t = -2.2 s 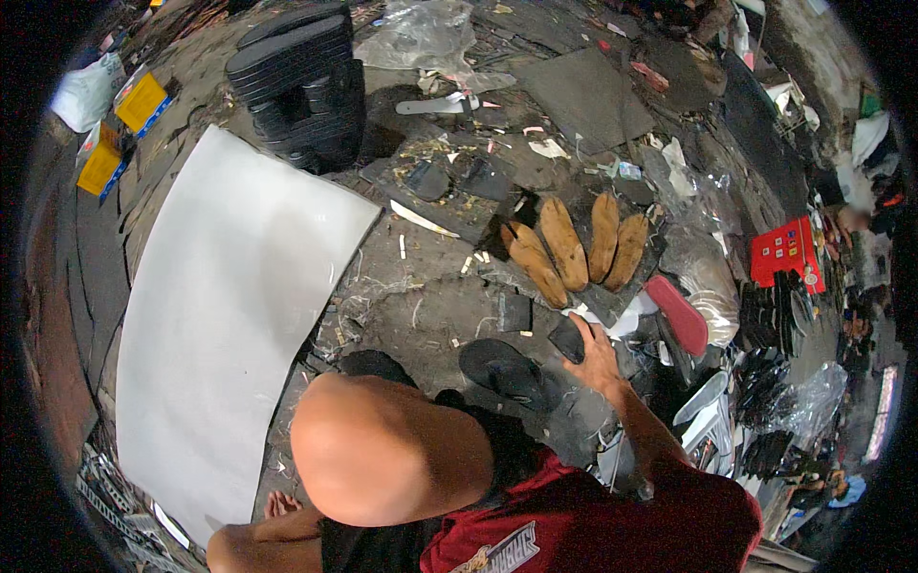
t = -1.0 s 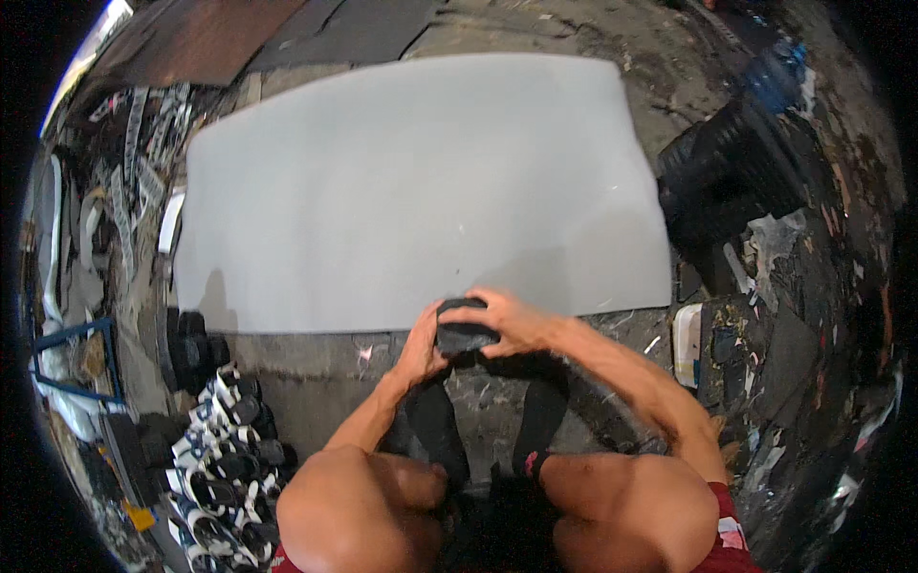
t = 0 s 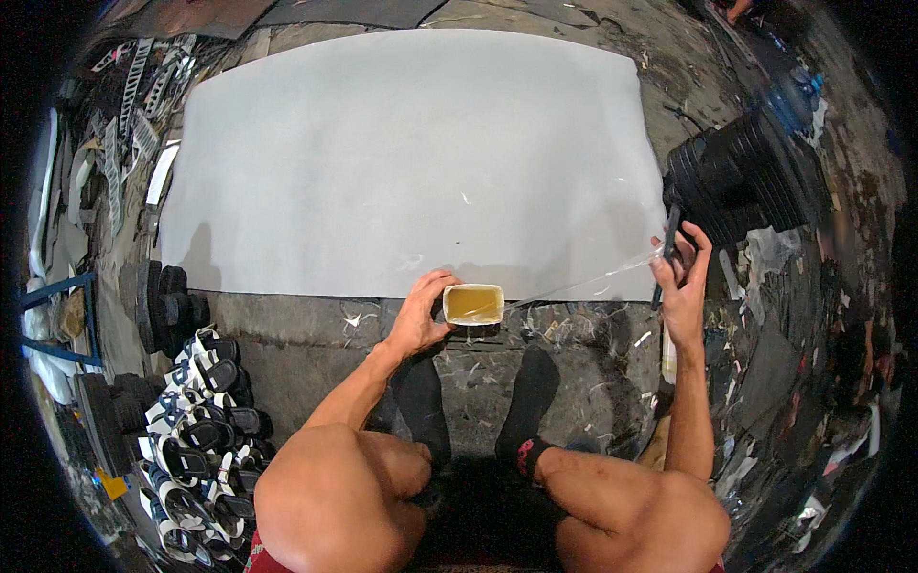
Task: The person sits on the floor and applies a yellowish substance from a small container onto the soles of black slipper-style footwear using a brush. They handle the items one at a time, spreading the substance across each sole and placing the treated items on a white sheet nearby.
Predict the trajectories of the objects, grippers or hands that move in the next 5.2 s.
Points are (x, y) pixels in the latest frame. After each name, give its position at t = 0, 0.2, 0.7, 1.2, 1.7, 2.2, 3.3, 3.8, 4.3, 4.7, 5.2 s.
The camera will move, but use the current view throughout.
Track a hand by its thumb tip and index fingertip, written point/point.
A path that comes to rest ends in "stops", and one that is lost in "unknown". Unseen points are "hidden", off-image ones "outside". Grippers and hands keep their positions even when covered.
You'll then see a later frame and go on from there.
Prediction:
small tub of yellow glue: (473, 304) (471, 303) (475, 298) (469, 296) (465, 300) (560, 313) (588, 288) stops
flat black rubber lid piece: (667, 255) (718, 213) hidden (627, 415) (614, 402) (632, 415) stops
dark square rubber scrap: (716, 382) (716, 382) (716, 382) (716, 382) (716, 382) (716, 382) (716, 382) (715, 378) (705, 383) (749, 416) (623, 307)
left hand: (454, 321)/(458, 281) (454, 319)/(457, 279) (456, 309)/(458, 276) (452, 307)/(452, 270) (434, 315)/(445, 276) (514, 306)/(548, 283) (427, 323)/(432, 299) (370, 360)/(371, 348) (349, 361)/(361, 358) (388, 383)/(380, 375) (409, 413)/(399, 401)
right hand: (653, 257)/(688, 220) (715, 221)/(728, 181) unknown

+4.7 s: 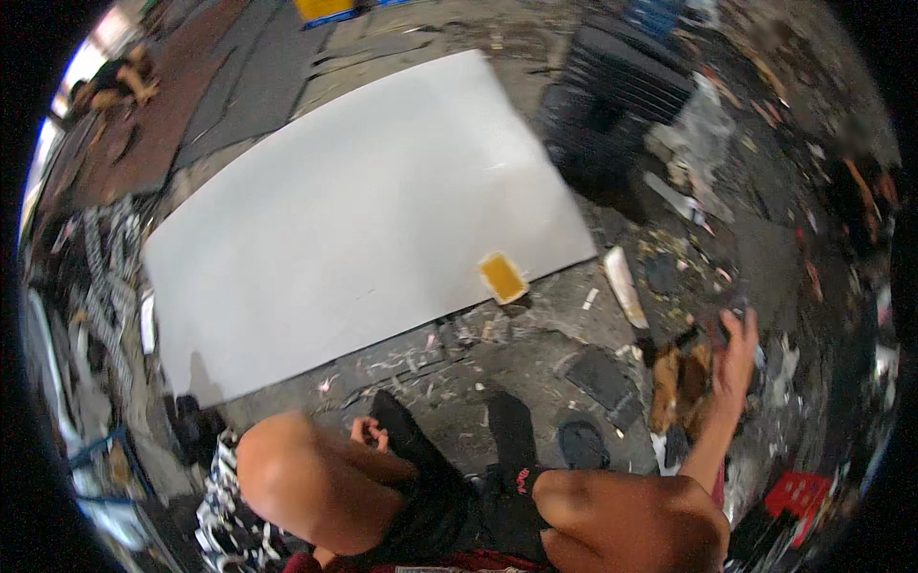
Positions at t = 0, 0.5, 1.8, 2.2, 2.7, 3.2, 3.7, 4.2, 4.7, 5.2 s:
dark square rubber scrap: (729, 318) (514, 280) (575, 297) (656, 283) (676, 304) (649, 274) stops
bunch of black slipper soles: (178, 427) (178, 427) (165, 440) (161, 437) (147, 410) (363, 358) (401, 372) (399, 356) (371, 372) (389, 365)
left hand: (372, 434)/(363, 429) (396, 453)/(384, 445) (190, 455)/(171, 455) (175, 449)/(165, 449) (163, 421)/(149, 418) (321, 403)/(293, 369) (390, 374)/(370, 344) (412, 380)/(383, 348) (355, 368)/(363, 360) (400, 372)/(369, 358)
right hand: (718, 308)/(723, 297) (531, 261)/(524, 255) (590, 288)/(604, 273) (667, 294)/(675, 280) (684, 310)/(691, 306) (395, 408)/(376, 349) (412, 378)/(415, 338) (419, 386)/(421, 339) (461, 359)/(452, 329) (424, 382)/(418, 335)

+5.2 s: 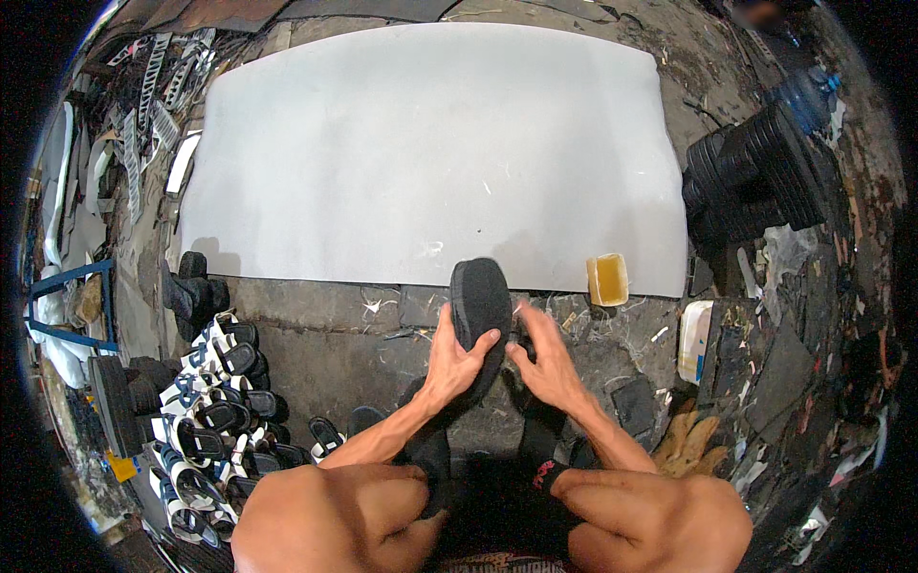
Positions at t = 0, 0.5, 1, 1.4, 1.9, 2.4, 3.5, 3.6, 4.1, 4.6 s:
bunch of black slipper soles: (480, 318) (488, 276) (463, 284) (472, 254) (463, 242) (439, 244) (446, 235) (451, 233) (458, 246) (458, 246)
glue-stained grey rubber scrap: (700, 274) (700, 274) (700, 274) (700, 274) (700, 274) (700, 274) (692, 287) (693, 285) (648, 281) (552, 318)
left hand: (494, 331)/(460, 302) (473, 304)/(465, 263) (465, 302)/(447, 272) (451, 295)/(434, 256) (452, 280)/(438, 250) (448, 268)/(414, 261) (463, 244)/(425, 186) (470, 241)/(427, 182) (563, 286)/(567, 275) (534, 318)/(532, 321)
right hand: (508, 350)/(523, 302) (516, 281)/(499, 245) (465, 309)/(441, 275) (516, 245)/(494, 200) (578, 352)/(582, 336) (651, 340)/(655, 333) (698, 279)/(701, 269) (698, 280)/(700, 266) (658, 309)/(658, 291) (589, 332)/(596, 298)

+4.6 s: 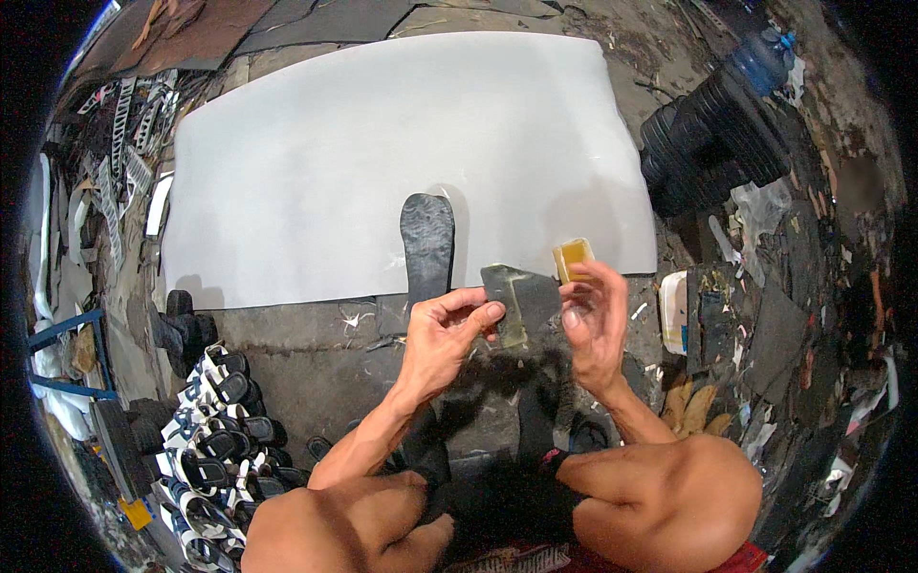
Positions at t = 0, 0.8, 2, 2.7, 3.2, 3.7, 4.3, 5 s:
glue-stained grey rubber scrap: (521, 305) (500, 345) (352, 104) (237, 171) (373, 470) (405, 497) hidden hidden
left hand: (502, 307)/(501, 311) (499, 356)/(490, 330) (368, 59)/(389, 58) (252, 149)/(258, 138) (378, 459)/(369, 449) (412, 497)/(399, 493) (389, 561)/(405, 546) outside
right hand: (558, 313)/(559, 279) (516, 366)/(518, 353) (498, 499)/(499, 486) (660, 384)/(665, 367) (707, 190)/(707, 170) (395, 322)/(373, 317) (433, 303)/(418, 299) (371, 390)/(364, 374)

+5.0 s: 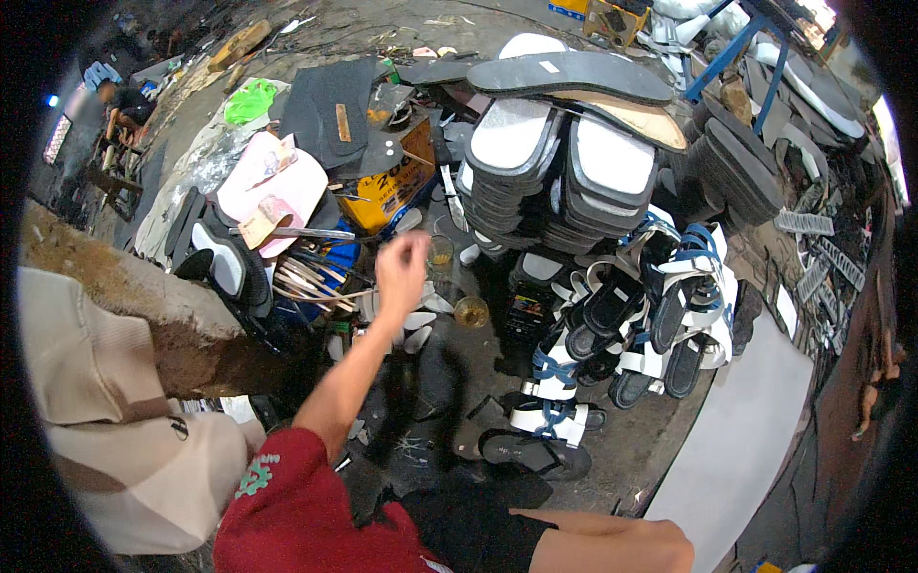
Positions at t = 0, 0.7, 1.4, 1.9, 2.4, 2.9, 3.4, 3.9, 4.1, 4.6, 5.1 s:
glue-stained grey rubber scrap: hidden hidden hidden hidden (419, 375) (417, 369) (625, 424) (624, 427) stops
long black-handled knife: hidden hidden (380, 225) (673, 505) (737, 536) outside (646, 525) (615, 468) (611, 465) stops
left hand: (435, 244)/(435, 246) (436, 179)/(433, 185) (391, 207)/(386, 216) (598, 480)/(625, 474) (438, 393)/(418, 364) (447, 377)/(440, 363) (628, 427)/(638, 410) (609, 440)/(640, 421) (609, 442)/(640, 425) stops
right hand: (607, 504)/(616, 500) (604, 507)/(610, 506) (641, 553)/(644, 551) (680, 537)/(697, 494) (712, 568)/(727, 557) outside (624, 552)/(654, 531) (591, 487)/(619, 475) stops

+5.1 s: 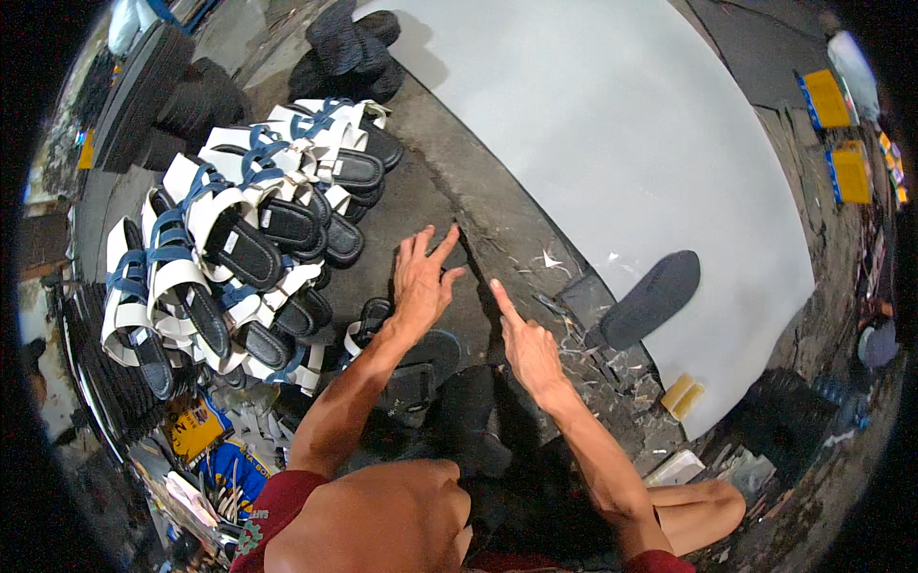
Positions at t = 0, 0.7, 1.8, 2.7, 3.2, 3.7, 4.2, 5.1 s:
glue-stained grey rubber scrap: (450, 252) (447, 248) (446, 244) (441, 244) (440, 242) (441, 242) (443, 240) (416, 234)
long black-handled knife: (485, 282) (487, 291) (545, 278) (481, 292) (480, 291) (479, 288) (469, 268) (519, 300)
left hand: (457, 270)/(456, 227) (453, 265)/(453, 222) (466, 263)/(413, 225) (446, 254)/(434, 220) (447, 253)/(435, 219) (447, 258)/(442, 220) (443, 252)/(436, 216) (431, 248)/(409, 210)
right hand: (506, 326)/(499, 281) (504, 325)/(498, 281) (537, 319)/(550, 299) (499, 332)/(497, 291) (500, 333)/(497, 291) (500, 334)/(495, 291) (493, 315)/(486, 269) (523, 347)/(540, 312)

